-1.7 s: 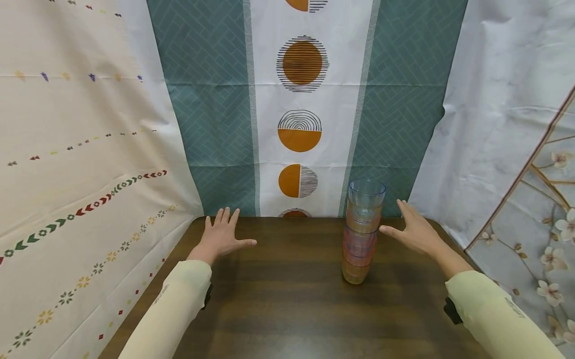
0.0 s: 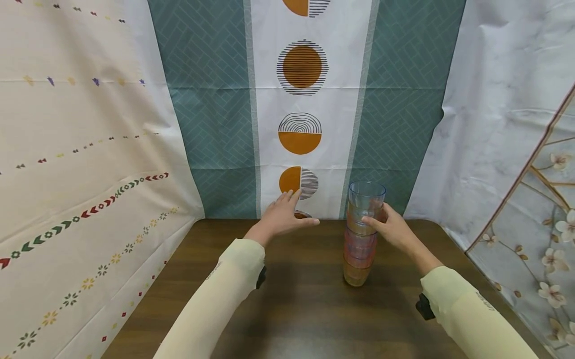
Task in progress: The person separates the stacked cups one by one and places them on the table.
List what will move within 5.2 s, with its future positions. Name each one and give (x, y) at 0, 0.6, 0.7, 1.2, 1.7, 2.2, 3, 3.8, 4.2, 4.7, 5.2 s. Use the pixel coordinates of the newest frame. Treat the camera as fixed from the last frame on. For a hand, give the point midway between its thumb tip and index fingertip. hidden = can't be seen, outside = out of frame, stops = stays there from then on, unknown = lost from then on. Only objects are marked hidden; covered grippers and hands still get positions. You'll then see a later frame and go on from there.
blue translucent cup: (366, 199) (366, 199) (366, 199) (366, 199) (366, 200) (366, 199) (366, 185) (285, 174) (264, 194) (259, 220) (254, 235)
left hand: (306, 205) (330, 192) (334, 191) (352, 191) (357, 191) (358, 191) (356, 169) (276, 161) (256, 185) (251, 211) (248, 226)

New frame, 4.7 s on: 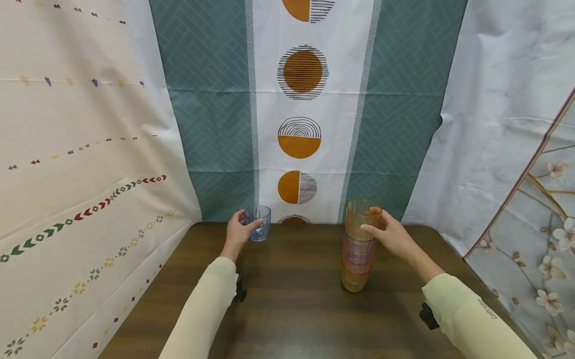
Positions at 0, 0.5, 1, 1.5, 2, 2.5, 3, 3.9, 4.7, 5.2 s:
blue translucent cup: (258, 223) (253, 239) (255, 245) stops
left hand: (249, 214) (246, 230) (246, 238) (245, 238) (245, 219) (262, 200) (295, 191) (345, 205) (359, 211) (358, 208)

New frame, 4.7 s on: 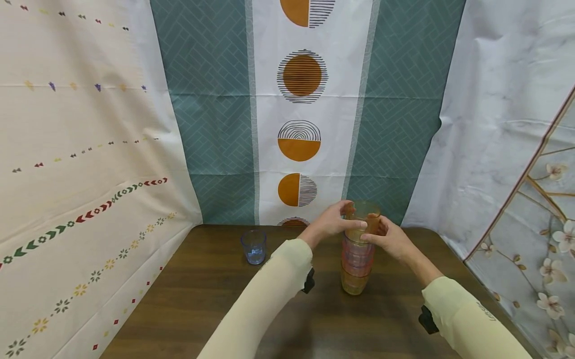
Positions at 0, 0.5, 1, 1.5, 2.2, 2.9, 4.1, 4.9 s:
yellow translucent cup: (361, 222) (361, 221) (358, 204) (335, 192) (307, 197) (252, 198) (225, 238) (226, 248)
left hand: (358, 213) (357, 210) (350, 192) (328, 181) (301, 187) (245, 188) (215, 231) (218, 242)

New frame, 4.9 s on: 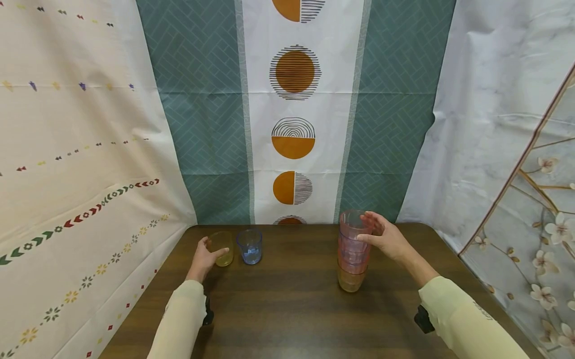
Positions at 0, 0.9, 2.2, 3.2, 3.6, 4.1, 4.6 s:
pink translucent cup: (355, 230) (355, 230) (355, 230) (355, 231) (355, 231) (356, 226) (341, 208)
left hand: (213, 243) (221, 205) (322, 209) (350, 224) (351, 222) (350, 217) (333, 198)
right hand: (360, 224) (360, 227) (357, 234) stops

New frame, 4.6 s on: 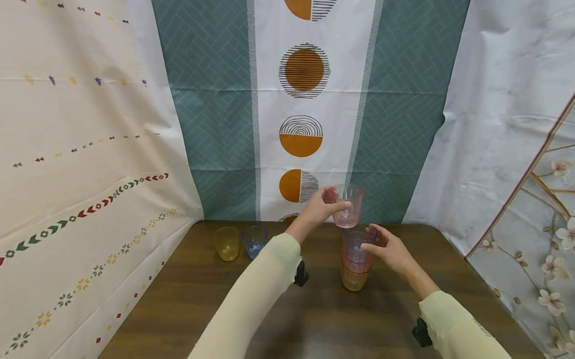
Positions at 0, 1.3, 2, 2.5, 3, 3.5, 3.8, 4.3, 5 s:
pink translucent cup: (348, 206) (281, 201) (262, 215) (253, 234) (250, 251) (250, 260) (250, 265) stops
left hand: (340, 196) (275, 193) (255, 207) (246, 227) (242, 243) (243, 253) (244, 257) (242, 255) (250, 225)

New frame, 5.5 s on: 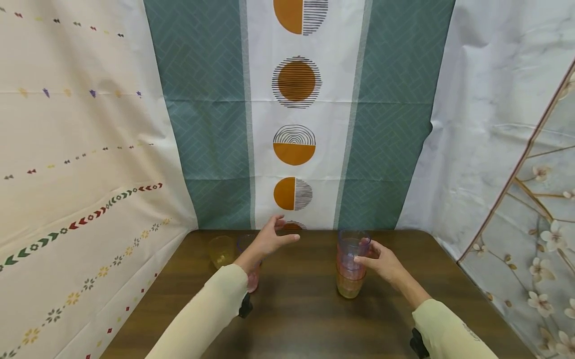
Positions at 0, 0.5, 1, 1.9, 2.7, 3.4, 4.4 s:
blue translucent cup: (353, 250) (353, 250) (353, 250) (352, 250) (352, 250) (352, 247) (341, 221)
left hand: (288, 225) (326, 231) (346, 239) (347, 240) (348, 240) (346, 236) (335, 210)

